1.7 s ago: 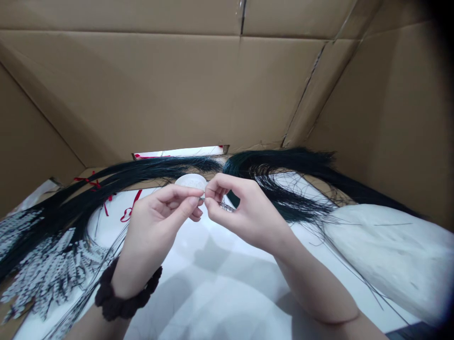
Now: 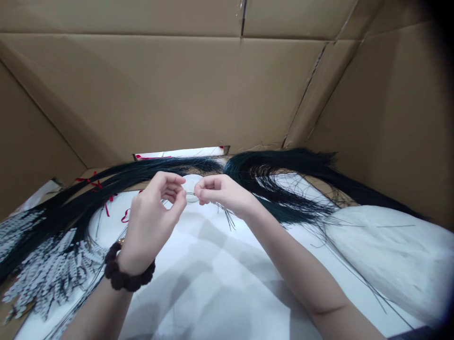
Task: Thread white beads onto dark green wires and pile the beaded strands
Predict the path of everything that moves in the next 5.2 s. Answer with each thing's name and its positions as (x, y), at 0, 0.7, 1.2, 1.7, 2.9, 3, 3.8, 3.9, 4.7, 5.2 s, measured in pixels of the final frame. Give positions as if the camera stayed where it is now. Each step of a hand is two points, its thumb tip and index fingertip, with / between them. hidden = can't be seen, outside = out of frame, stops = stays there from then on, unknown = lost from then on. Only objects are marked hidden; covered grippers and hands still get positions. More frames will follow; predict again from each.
left hand: (186, 192)/(184, 185) (164, 177)/(163, 173) (170, 182)/(173, 180) (174, 184)/(176, 182) (180, 200)/(184, 191) (180, 200)/(184, 193) (177, 194)/(180, 195) (177, 195)/(180, 194) (180, 196)/(182, 195) (178, 194)/(181, 191)
right hand: (197, 196)/(198, 199) (212, 202)/(213, 208) (214, 191)/(211, 199) (213, 193)/(210, 202) (212, 196)/(207, 208) (212, 198)/(207, 209) (211, 204)/(206, 215) stops

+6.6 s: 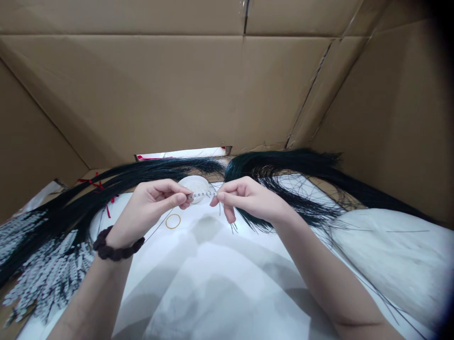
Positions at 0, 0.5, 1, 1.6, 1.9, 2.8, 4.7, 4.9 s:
single dark green wire with white beads: (201, 195) (201, 194) (201, 194) (200, 192) (202, 191) (197, 189) (139, 205) (111, 235)
left hand: (188, 196)/(190, 198) (190, 198)/(189, 197) (192, 197)/(193, 195) (186, 197)/(189, 193) (182, 200)/(192, 192) (177, 198)/(184, 198) unknown
right hand: (217, 197)/(216, 212) (218, 199)/(213, 211) (219, 198)/(217, 211) (220, 195)/(215, 208) (223, 190)/(220, 204) (221, 190)/(209, 190) (209, 140)/(211, 143) (169, 166)/(171, 163)

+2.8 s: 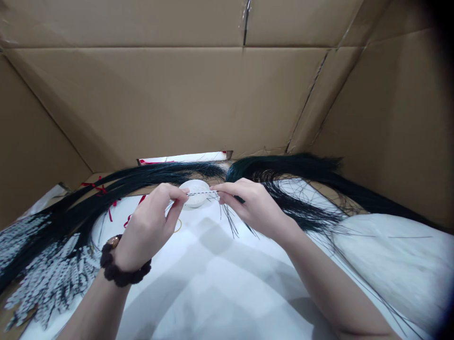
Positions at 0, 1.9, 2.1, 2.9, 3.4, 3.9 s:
single dark green wire with white beads: (199, 193) (141, 208) (114, 238) hidden hidden hidden
small bunch of beaded dark green wires: (93, 291) (93, 291) (93, 291) (75, 299) (130, 272) (131, 273)
right hand: (222, 194)/(211, 194) (210, 145)/(212, 147) (171, 170)/(173, 168) (130, 286)/(133, 294) (122, 279)/(130, 282) (124, 276)/(132, 279)

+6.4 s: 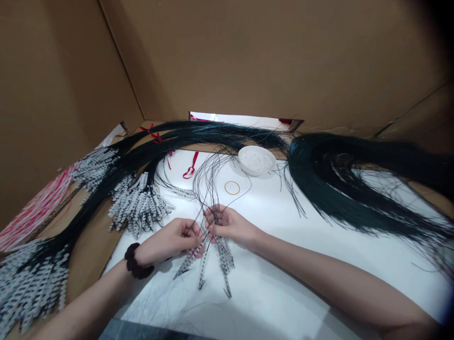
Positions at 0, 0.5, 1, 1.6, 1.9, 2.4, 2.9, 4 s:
left hand: (205, 243)/(203, 243) (205, 244)/(204, 245) (207, 240)/(207, 242) (210, 232)/(209, 237) (203, 227)/(205, 228) (203, 230)/(204, 232) stops
right hand: (207, 233)/(208, 216) (207, 232)/(206, 216) (209, 233)/(206, 216) (208, 232)/(205, 216) (208, 229)/(207, 217) (208, 223)/(209, 215) (208, 227)/(206, 219) (212, 225)/(212, 231)

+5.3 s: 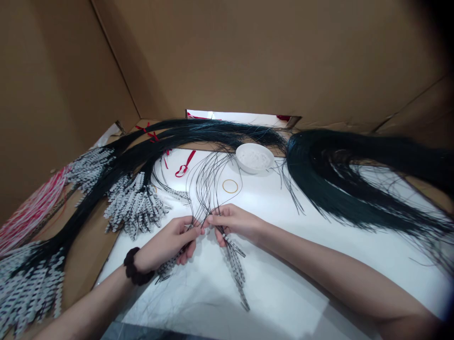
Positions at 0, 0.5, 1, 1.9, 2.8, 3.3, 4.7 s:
small bunch of beaded dark green wires: (205, 219) (204, 214) (199, 217) (201, 212) (200, 215) (200, 218) (189, 211)
left hand: (205, 225)/(205, 234) (205, 209)/(201, 224) (199, 202)/(190, 214) (206, 220)/(200, 230) (205, 226)/(201, 235) (212, 236)/(204, 232) (196, 217)/(195, 225)
right hand: (206, 217)/(205, 230) (203, 217)/(206, 232) (200, 241)/(198, 254) (204, 215)/(207, 224) (204, 218)/(211, 223) (203, 217)/(206, 218) (188, 203)/(184, 207)

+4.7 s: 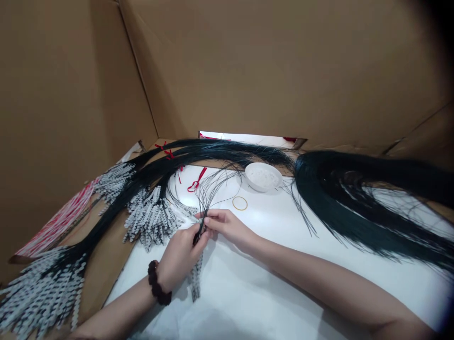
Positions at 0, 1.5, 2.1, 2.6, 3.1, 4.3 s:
small bunch of beaded dark green wires: (202, 225) (206, 186) (172, 164) (166, 158) (157, 169) (148, 179)
right hand: (202, 217)/(197, 221) (268, 95)/(264, 97) (233, 109)/(233, 113) (248, 114)/(245, 116) (233, 113)/(230, 114) (214, 133)/(212, 136)

